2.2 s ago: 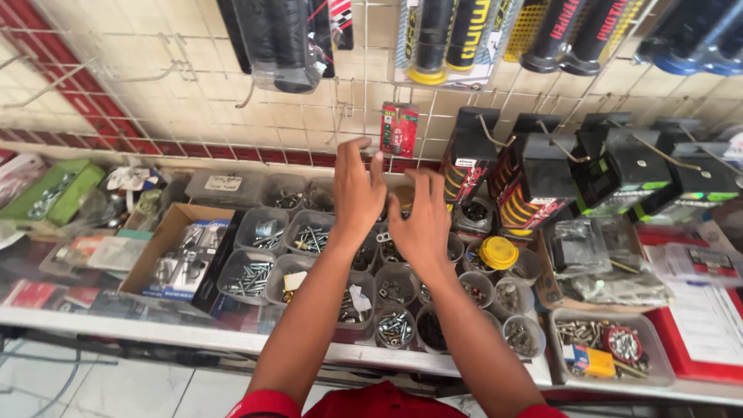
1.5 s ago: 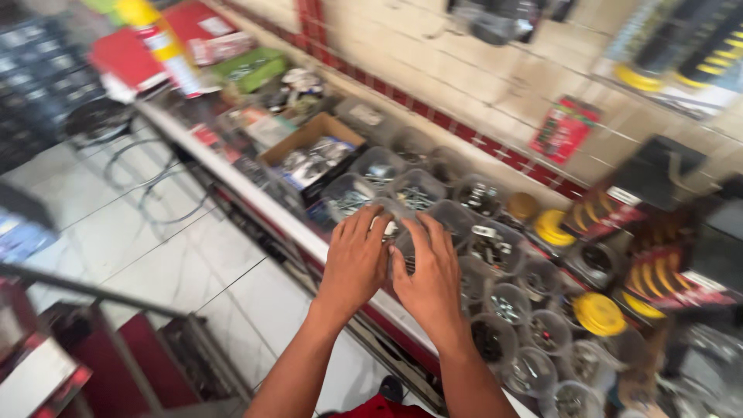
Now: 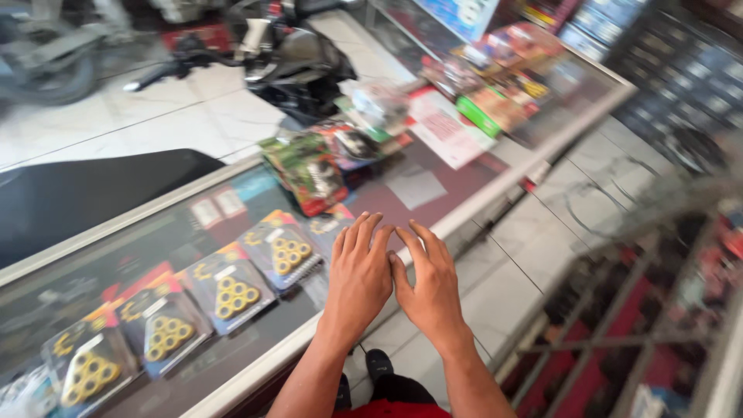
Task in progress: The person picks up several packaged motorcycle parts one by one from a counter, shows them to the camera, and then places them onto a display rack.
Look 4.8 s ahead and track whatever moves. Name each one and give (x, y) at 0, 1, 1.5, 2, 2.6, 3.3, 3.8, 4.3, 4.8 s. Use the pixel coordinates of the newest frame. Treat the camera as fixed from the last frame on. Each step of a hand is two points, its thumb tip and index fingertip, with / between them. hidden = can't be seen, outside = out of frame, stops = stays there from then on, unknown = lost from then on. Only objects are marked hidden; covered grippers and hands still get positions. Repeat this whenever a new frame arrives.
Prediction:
green LED bulb blister pack: (304, 173) (260, 193) (262, 187) (255, 188) (202, 202) (191, 197) (200, 197) (266, 200) (420, 243)
green LED bulb blister pack: hidden hidden hidden (266, 143) (243, 158) (245, 160) (256, 163) (275, 187) (296, 214)
left hand: (384, 255)/(389, 225) (279, 204)/(203, 207) (279, 204)/(208, 203) (271, 202)/(204, 195) (221, 217)/(148, 214) (209, 209)/(137, 204) (221, 211)/(150, 204) (283, 217)/(222, 194) (395, 245)/(397, 226)
right hand: (395, 256)/(399, 226) (301, 221)/(295, 188) (305, 211)/(300, 177) (270, 122)/(263, 114) (228, 144)/(232, 125) (243, 165)/(243, 140) (253, 187)/(260, 148) (310, 191)/(306, 182) (439, 243)/(427, 242)

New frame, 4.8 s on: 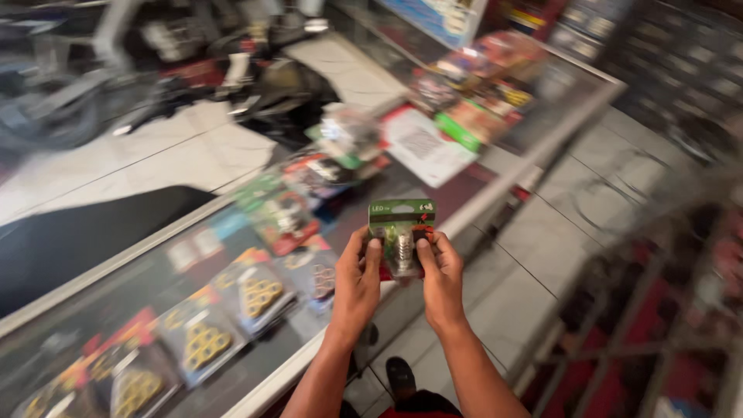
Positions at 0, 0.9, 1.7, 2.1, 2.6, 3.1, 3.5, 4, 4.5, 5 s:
green LED bulb blister pack: (402, 238) (636, 362) outside outside outside outside outside outside outside outside
left hand: (377, 242)/(380, 223) (614, 350)/(622, 345) outside outside outside unknown
right hand: (422, 240)/(411, 239) (694, 396)/(679, 378) outside outside outside outside unknown

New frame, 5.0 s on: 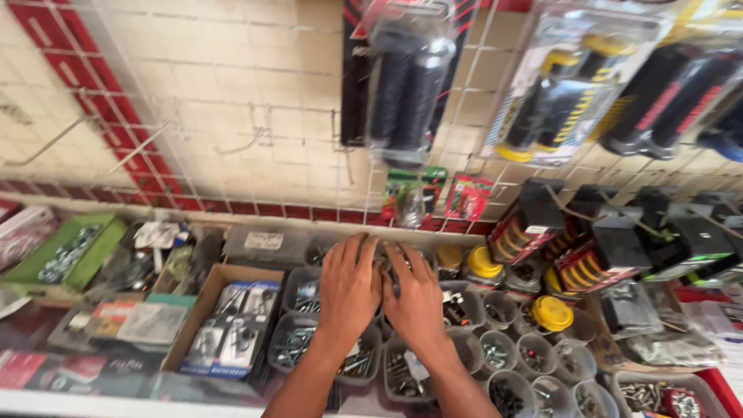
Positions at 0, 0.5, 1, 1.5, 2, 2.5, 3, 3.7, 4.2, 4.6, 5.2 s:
left hand: (375, 265)/(373, 235) (323, 326)/(315, 293) outside/(307, 397) outside outside unknown
right hand: (388, 276)/(388, 242) (342, 323)/(337, 290) outside/(323, 384) outside outside unknown

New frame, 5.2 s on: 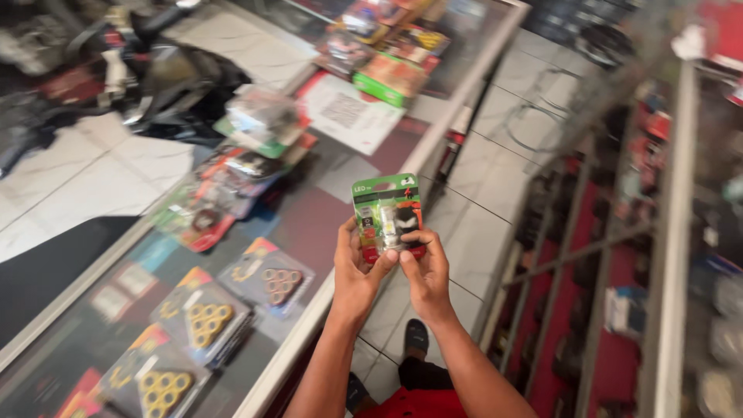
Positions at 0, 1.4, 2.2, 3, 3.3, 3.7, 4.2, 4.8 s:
green LED bulb blister pack: (389, 217) outside outside outside outside outside outside outside
left hand: (396, 252)/(364, 214) outside outside outside outside outside outside outside
right hand: (402, 253)/(405, 240) outside outside outside outside outside outside outside

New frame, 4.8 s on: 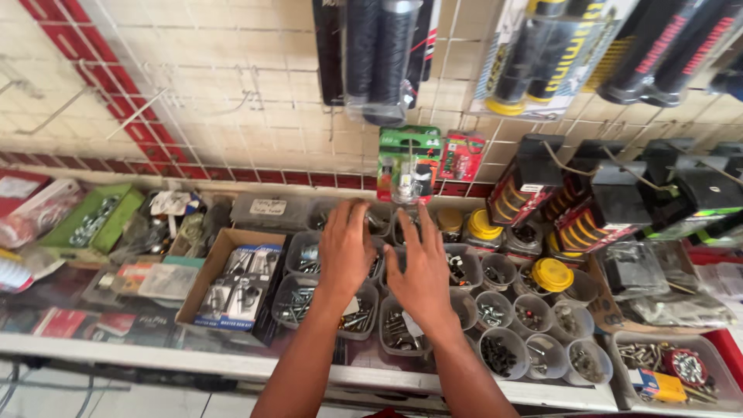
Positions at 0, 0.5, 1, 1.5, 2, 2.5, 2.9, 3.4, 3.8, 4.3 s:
left hand: (364, 225)/(368, 203) (374, 260)/(375, 220) (377, 295)/(366, 258) outside/(275, 411) outside outside unknown
right hand: (389, 248)/(403, 209) (387, 270)/(398, 225) (390, 298)/(392, 252) outside/(289, 403) outside outside unknown

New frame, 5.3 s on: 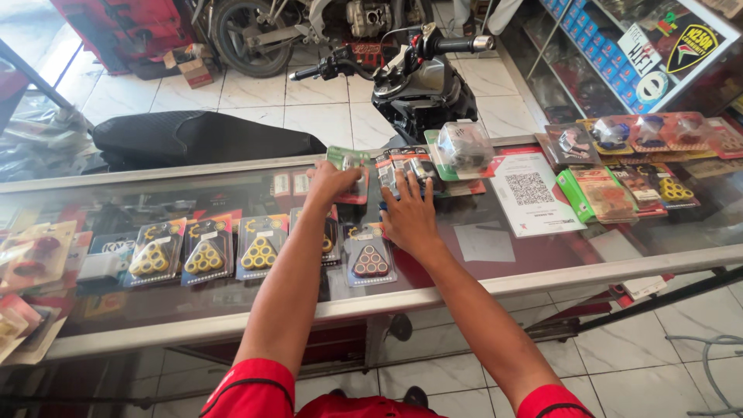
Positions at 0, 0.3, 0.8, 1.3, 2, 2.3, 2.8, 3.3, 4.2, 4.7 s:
green LED bulb blister pack: (348, 174) (355, 168) (461, 244) (584, 362) outside outside outside hidden hidden hidden
left hand: (361, 172)/(328, 172) (364, 176)/(322, 160) (464, 271)/(437, 230) (589, 402)/(556, 344) outside outside outside unknown
right hand: (384, 214)/(384, 188) (401, 217)/(406, 191) (465, 274)/(452, 269) (567, 388)/(551, 382) outside outside outside unknown

